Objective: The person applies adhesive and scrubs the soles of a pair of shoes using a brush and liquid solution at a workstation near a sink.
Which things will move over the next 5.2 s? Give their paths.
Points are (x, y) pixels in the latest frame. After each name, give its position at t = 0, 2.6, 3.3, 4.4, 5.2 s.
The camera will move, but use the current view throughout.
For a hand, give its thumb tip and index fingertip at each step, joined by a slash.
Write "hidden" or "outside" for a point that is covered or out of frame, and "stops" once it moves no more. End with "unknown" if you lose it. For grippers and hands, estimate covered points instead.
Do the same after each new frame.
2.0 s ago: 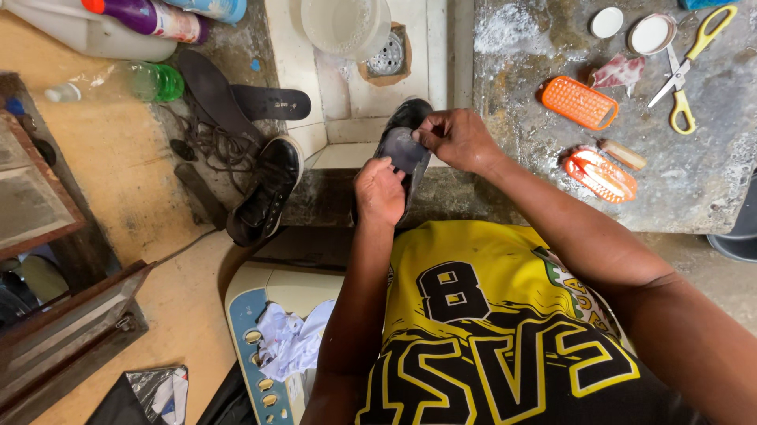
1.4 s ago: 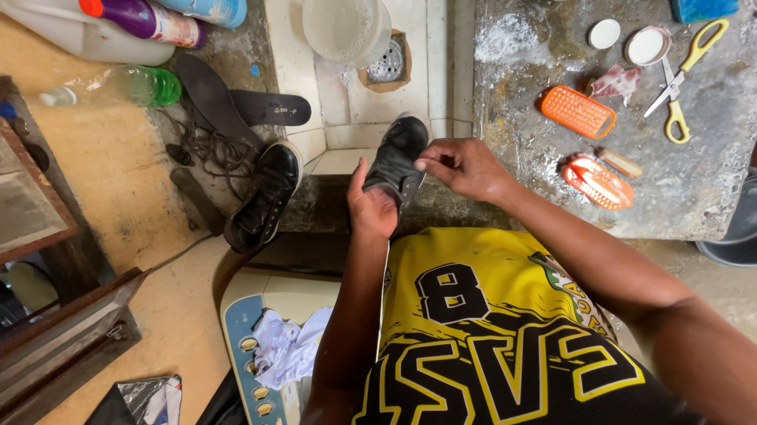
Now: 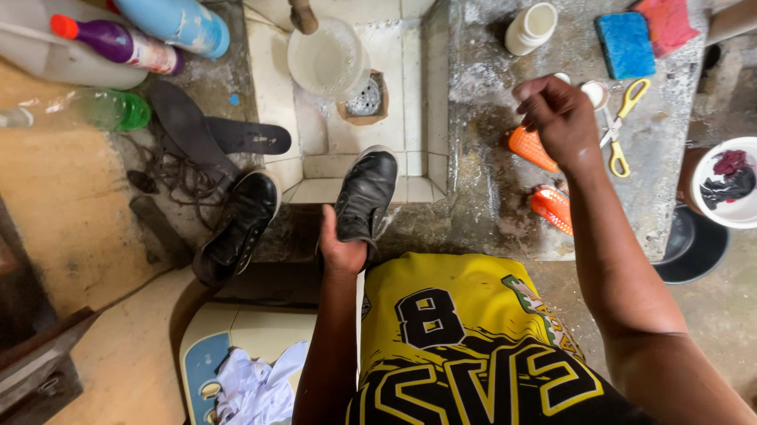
black sneaker: (365, 198) (331, 210) (336, 212) (353, 204) (353, 207)
green and white handled brush: hidden hidden hidden (493, 202) (540, 210)
left hand: (326, 212)/(353, 193) (294, 207)/(327, 193) (296, 205)/(327, 192) (304, 201)/(344, 186) (303, 205)/(347, 194)
right hand: (522, 95)/(518, 99) outside outside (473, 206)/(477, 185) (579, 54)/(601, 46)

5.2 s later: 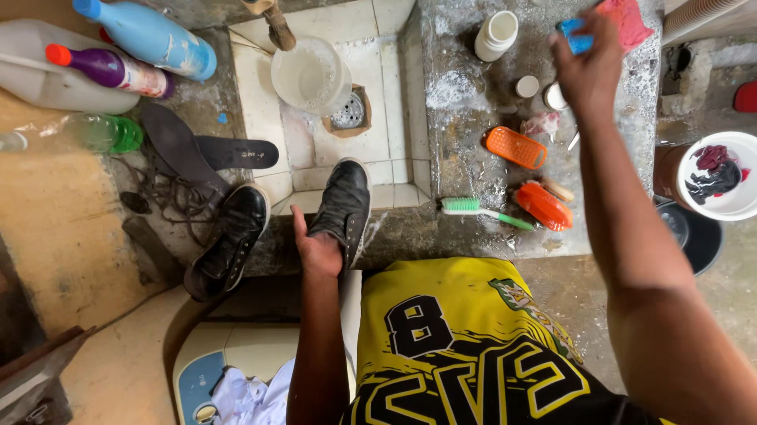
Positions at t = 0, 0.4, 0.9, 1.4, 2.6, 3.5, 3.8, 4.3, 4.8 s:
small translucent plastic bottle: hidden hidden (466, 183) (440, 214) (504, 180) (523, 184) (518, 184) (504, 181) (503, 184)
small white bottle cap: hidden hidden (463, 168) hidden (469, 161) (467, 167) (462, 154) (444, 160) (451, 181)
left hand: (293, 212)/(336, 199) (318, 244)/(326, 249) (407, 201)/(396, 176) (436, 203)/(417, 202) (475, 167)/(459, 157) (465, 176)/(468, 159) (451, 161)/(462, 147) (425, 166)/(449, 151) (432, 186)/(451, 171)

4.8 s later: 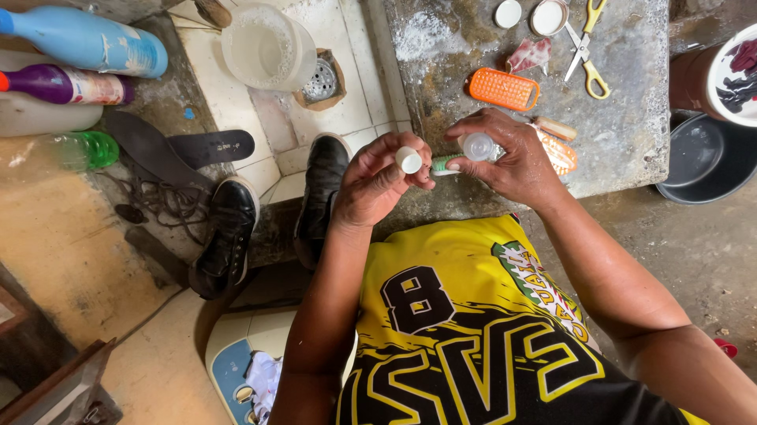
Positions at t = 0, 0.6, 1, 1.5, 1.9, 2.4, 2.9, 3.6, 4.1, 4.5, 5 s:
small translucent plastic bottle: (479, 148) (463, 148) (459, 153) (459, 145) (454, 152) (458, 166) (457, 166) (438, 179) (424, 171) (465, 128) (463, 117)
small white bottle cap: (409, 161) (415, 154) (432, 154) (413, 135) (432, 152) (445, 161) (445, 158) (420, 174) (400, 163) (467, 83) (467, 111)
left hand: (395, 166)/(415, 145) (435, 164)/(424, 143) (440, 169)/(432, 141) (405, 144)/(412, 132) (431, 163)/(424, 145) (424, 167)/(431, 138) (402, 150)/(395, 116) (429, 179)/(417, 154) (400, 157)/(390, 146) (345, 173)/(320, 141) (294, 225)/(285, 214)
right hand: (449, 170)/(453, 136) (443, 173)/(444, 138) (439, 173)/(441, 140) (441, 164)/(437, 139) (434, 170)/(434, 139) (427, 177)/(427, 146) (422, 182)/(423, 156) (418, 189)/(414, 157) (416, 188)/(406, 179) (438, 147)/(420, 129) (437, 123)/(441, 99)

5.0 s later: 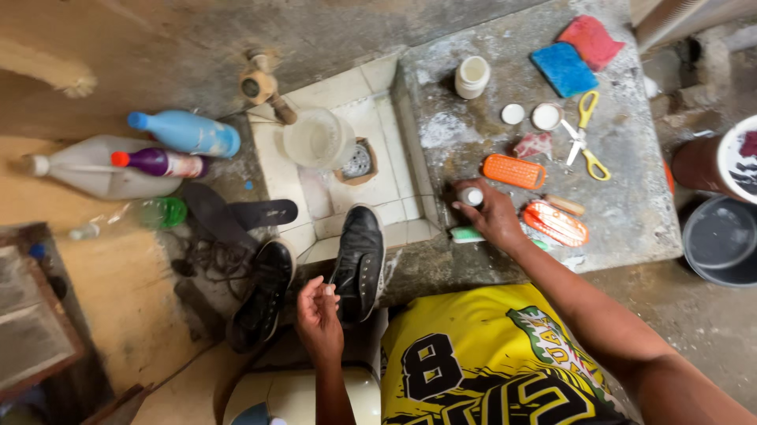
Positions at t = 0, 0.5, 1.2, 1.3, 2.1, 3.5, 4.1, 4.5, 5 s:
black sneaker: (358, 262) (358, 262) (344, 260) (348, 253) (353, 235) (361, 249) (364, 253) (390, 331) (390, 331)
small translucent plastic bottle: (471, 201) (453, 202) (453, 202) (453, 202) (453, 202) (453, 202) (453, 202) (444, 215) (431, 269)
small white bottle cap: (473, 196) (457, 200) (457, 200) (457, 200) (457, 200) (457, 200) (457, 200) (431, 208) hidden
left hand: (328, 287)/(322, 277) (294, 292)/(277, 279) (335, 295)/(334, 294) (338, 290)/(337, 291) (339, 264)/(331, 253) (362, 260)/(361, 259) (354, 277)/(346, 278) (388, 240)/(381, 237) (413, 240)/(399, 250)
right hand: (457, 205)/(460, 185) (473, 230)/(484, 190) (472, 253)/(481, 251) (471, 252)/(478, 250) (478, 241)/(489, 243) (484, 255)/(497, 260) (486, 227)/(501, 204) (434, 222)/(440, 203) (420, 282)/(417, 266)

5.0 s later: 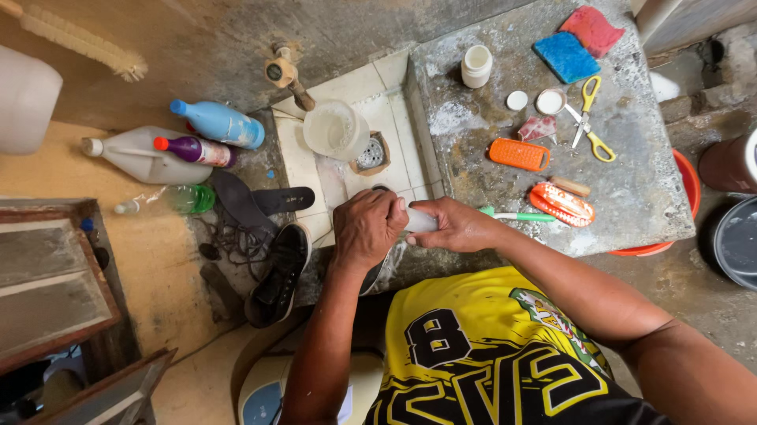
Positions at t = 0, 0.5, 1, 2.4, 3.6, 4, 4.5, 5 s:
small translucent plastic bottle: (420, 221) (411, 211) (420, 205) (425, 198) (443, 199) (440, 194) (443, 196) (445, 197)
small white bottle cap: hidden hidden hidden (404, 208) (38, 330) (9, 365) (63, 332) (322, 220)
left hand: (405, 195)/(392, 208) (398, 191)/(382, 213) (403, 200)/(392, 173) (413, 216)/(410, 192) (47, 334)/(35, 314) (18, 369)/(5, 355) (61, 336)/(49, 321) (317, 227)/(323, 213)
right hand: (412, 241)/(410, 228) (407, 230)/(409, 207) (407, 226)/(413, 207) (409, 217)/(414, 203) (425, 213)/(432, 204) stops

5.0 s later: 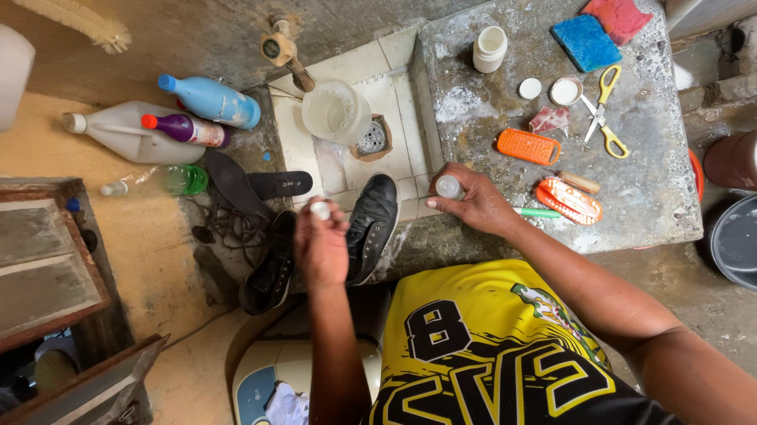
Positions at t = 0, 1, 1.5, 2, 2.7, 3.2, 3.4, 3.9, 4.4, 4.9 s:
small translucent plastic bottle: (448, 188) (436, 204) (439, 197) (426, 199) (483, 47) (424, 188) (404, 208) (398, 177) (423, 137) (407, 200)
small white bottle cap: (321, 210) (424, 197) (434, 192) (455, 128) outside (415, 180) (391, 206) (389, 171) (414, 125) (393, 196)
left hand: (315, 217)/(321, 203) (429, 202)/(420, 181) (409, 197)/(410, 163) (422, 199)/(413, 181) (364, 186)/(348, 155) (400, 216)/(385, 193) (405, 211)/(389, 201) (359, 195)/(346, 170) (372, 199)/(354, 177) (380, 202)/(376, 189)
right hand: (429, 204)/(438, 195) (426, 223)/(429, 194) (426, 221)/(426, 202) (422, 224)/(409, 198) (494, 30)/(463, 50) (413, 208)/(414, 201) (405, 225)/(401, 199) (389, 193)/(387, 185) (408, 157)/(407, 141) (400, 220)/(400, 204)

